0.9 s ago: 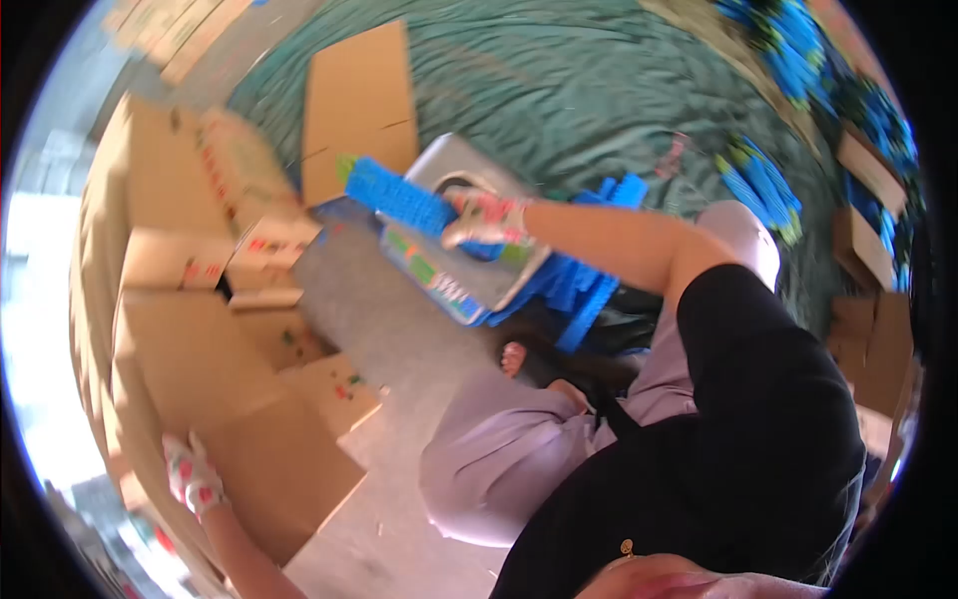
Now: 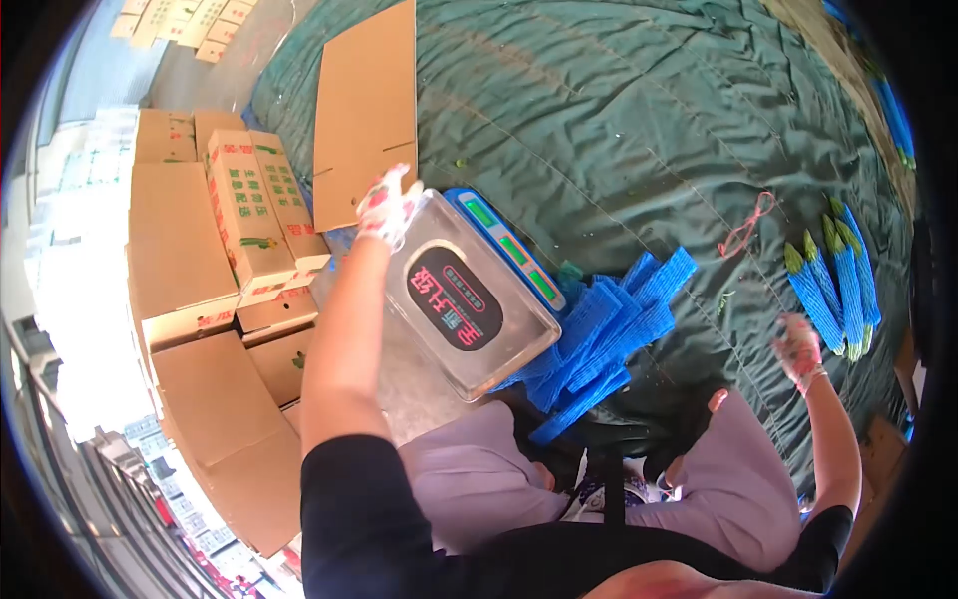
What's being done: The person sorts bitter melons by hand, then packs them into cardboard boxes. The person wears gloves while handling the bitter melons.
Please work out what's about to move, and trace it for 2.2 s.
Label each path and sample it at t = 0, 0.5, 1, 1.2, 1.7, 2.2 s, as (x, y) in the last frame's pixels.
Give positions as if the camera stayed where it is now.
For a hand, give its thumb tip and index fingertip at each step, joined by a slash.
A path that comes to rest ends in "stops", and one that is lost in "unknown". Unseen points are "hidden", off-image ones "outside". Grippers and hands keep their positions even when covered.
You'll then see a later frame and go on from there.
flattened cardboard box: (367, 117) (369, 137) (332, 137) (337, 171) (264, 215) (799, 532)
left hand: (413, 187)/(400, 170) (359, 196)/(362, 208) (299, 193)/(309, 186) (291, 241)/(311, 221) (316, 515)/(254, 470) outside
right hand: (778, 341)/(781, 319) (624, 268)/(630, 242) stops

